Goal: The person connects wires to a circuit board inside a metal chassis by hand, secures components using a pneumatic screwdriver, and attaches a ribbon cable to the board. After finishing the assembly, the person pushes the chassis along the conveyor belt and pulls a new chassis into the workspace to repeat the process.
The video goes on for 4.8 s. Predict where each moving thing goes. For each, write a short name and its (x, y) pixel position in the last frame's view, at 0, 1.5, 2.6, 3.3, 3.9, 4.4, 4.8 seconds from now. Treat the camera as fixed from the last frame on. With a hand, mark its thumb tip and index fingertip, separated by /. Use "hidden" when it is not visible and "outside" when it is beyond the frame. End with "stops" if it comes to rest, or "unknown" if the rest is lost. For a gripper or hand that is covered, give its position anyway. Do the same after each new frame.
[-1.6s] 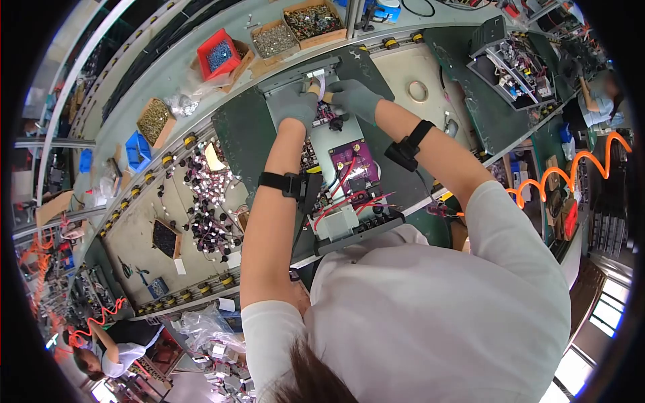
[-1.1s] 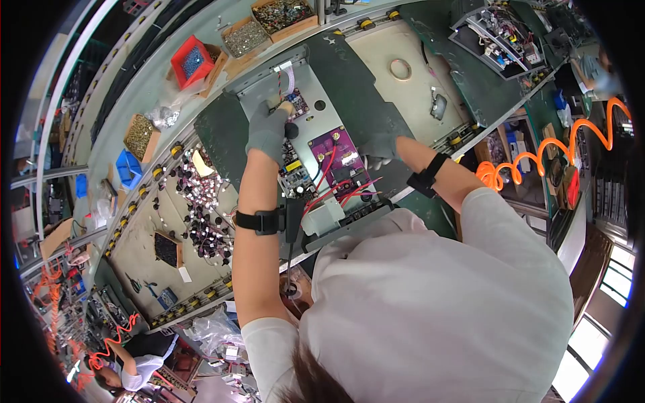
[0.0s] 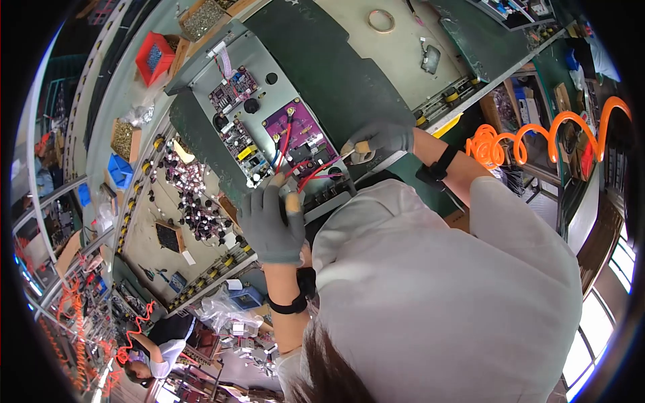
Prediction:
long white ribbon cable: (343, 157) (360, 157) (360, 161) (359, 161) (345, 172) (331, 177) (333, 167)
right hand: (357, 149)/(345, 151) (344, 163)/(346, 163) (334, 164)/(331, 169) (340, 167)/(342, 166) (354, 167)/(341, 168) (341, 170)/(341, 167) (345, 147)/(338, 147)

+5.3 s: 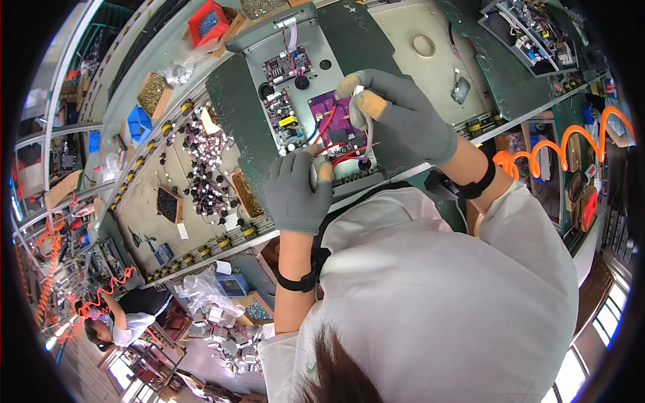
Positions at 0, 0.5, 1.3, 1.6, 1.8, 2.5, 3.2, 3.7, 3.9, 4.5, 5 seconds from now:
long white ribbon cable: (369, 126) (402, 129) (359, 132) (358, 139) (357, 137) (351, 113) (351, 114) (350, 115) (353, 114) (360, 112) (354, 112)
left hand: (326, 164)/(314, 151) (321, 165)/(313, 151) (287, 131)/(284, 120) (278, 127)/(281, 123) (284, 132)/(285, 126) (305, 155)/(293, 144) (313, 163)/(298, 149) (315, 165)/(297, 146) (319, 169)/(302, 151) (320, 174)/(304, 150) (319, 174)/(304, 149)
right hand: (363, 98)/(344, 98) (409, 77)/(402, 66) (300, 104)/(275, 77) (290, 128)/(261, 101) (293, 127)/(296, 120) (292, 103)/(313, 111) (295, 112)/(310, 114) (297, 110)/(309, 114) (293, 110)/(308, 114) (303, 107)/(306, 115) (286, 111)/(300, 118)

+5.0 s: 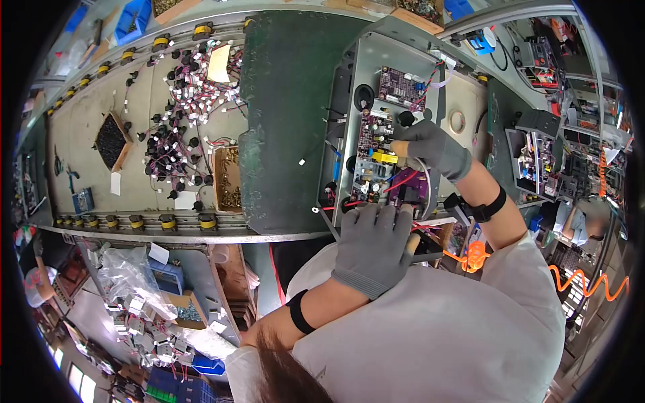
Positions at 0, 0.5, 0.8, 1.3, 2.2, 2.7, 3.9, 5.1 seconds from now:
grey metal chassis with circuit boards: (395, 139) (395, 139) (395, 139) (404, 142) (422, 152) (424, 156) (429, 154) (429, 154)
long white ribbon cable: (426, 176) (420, 179) (456, 175) stops
left hand: (407, 239)/(407, 208) (406, 240)/(406, 211) (406, 238)/(406, 213) (406, 221)/(393, 200) (359, 176)/(350, 154) (394, 216)/(394, 207) (366, 198)/(368, 196) (373, 206)/(370, 207)
right hand: (394, 146)/(395, 160) (388, 148)/(396, 162) (414, 206)/(412, 176) (411, 281)/(414, 264) (469, 212)/(470, 222) (473, 207)/(472, 223) (434, 241)/(438, 233) (384, 221)/(386, 218)

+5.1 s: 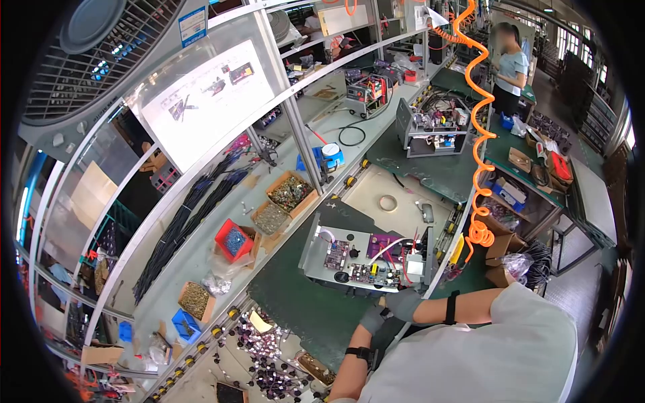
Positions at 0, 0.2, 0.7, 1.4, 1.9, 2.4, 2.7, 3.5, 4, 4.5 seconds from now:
left hand: (386, 305)/(389, 306) (384, 304)/(387, 298) (380, 303)/(382, 296) (380, 304)/(384, 297) (380, 301)/(381, 292) (383, 306)/(381, 295) (378, 302)/(380, 296) (381, 307)/(378, 298) (383, 306)/(382, 296) (385, 313)/(383, 300)

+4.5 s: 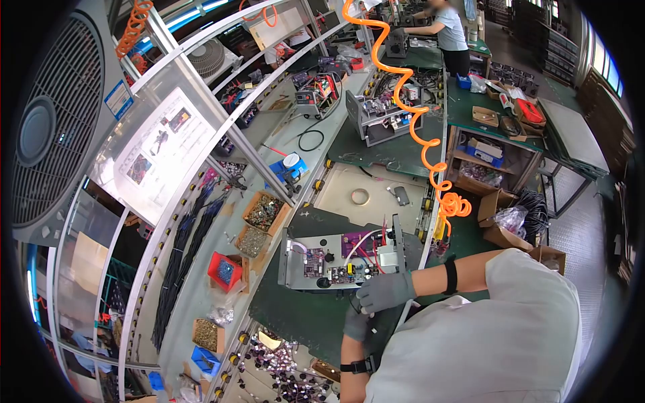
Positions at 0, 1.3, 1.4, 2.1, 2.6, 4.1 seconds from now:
left hand: (373, 307)/(369, 295) (364, 297)/(365, 291) (365, 297)/(365, 292) (367, 305)/(366, 297) (363, 301)/(361, 296) (355, 294)/(365, 290)
right hand: (373, 308)/(370, 306) (368, 295)/(365, 287) (367, 295)/(368, 290) (370, 305)/(361, 307) (368, 305)/(359, 300) (369, 296)/(367, 290)

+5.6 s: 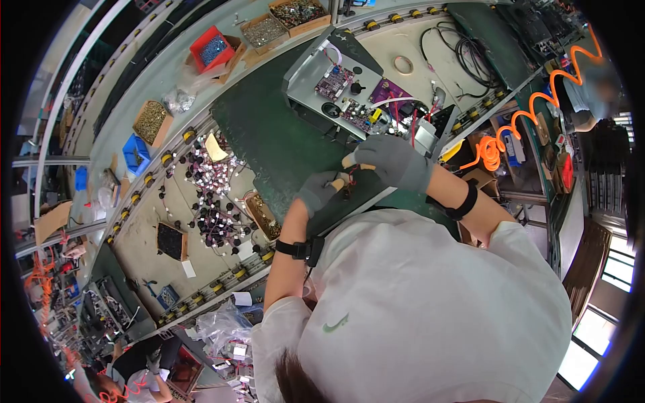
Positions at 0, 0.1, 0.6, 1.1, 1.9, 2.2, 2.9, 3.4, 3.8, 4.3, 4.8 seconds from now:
thin black wire with white connector: (342, 170) (337, 156) (334, 142) (344, 119) (360, 112) (373, 100) (371, 85) (357, 72) hidden hidden hidden
thin black wire with white connector: (333, 177) (321, 160) (331, 165) (329, 155) (330, 128) (337, 108) (347, 115) (350, 117) (344, 115) (346, 113) (355, 96)
left hand: (341, 189)/(346, 182) (334, 174)/(336, 162) (347, 175)/(347, 165) (330, 161)/(333, 151) (335, 129)/(330, 123) (344, 112)/(343, 108) (349, 116)/(351, 114) (347, 121)/(348, 103) (348, 119)/(342, 100) (351, 121)/(347, 113) (360, 113)/(348, 97)
right hand: (371, 164)/(351, 160) (364, 168)/(344, 164) (348, 146)/(333, 134) (360, 103)/(355, 97) (376, 93)/(377, 95) (388, 75)/(388, 81) (376, 76)/(375, 82) (358, 73)/(357, 70) (353, 105)/(346, 96) (353, 97)/(352, 88) (369, 93)/(369, 86)

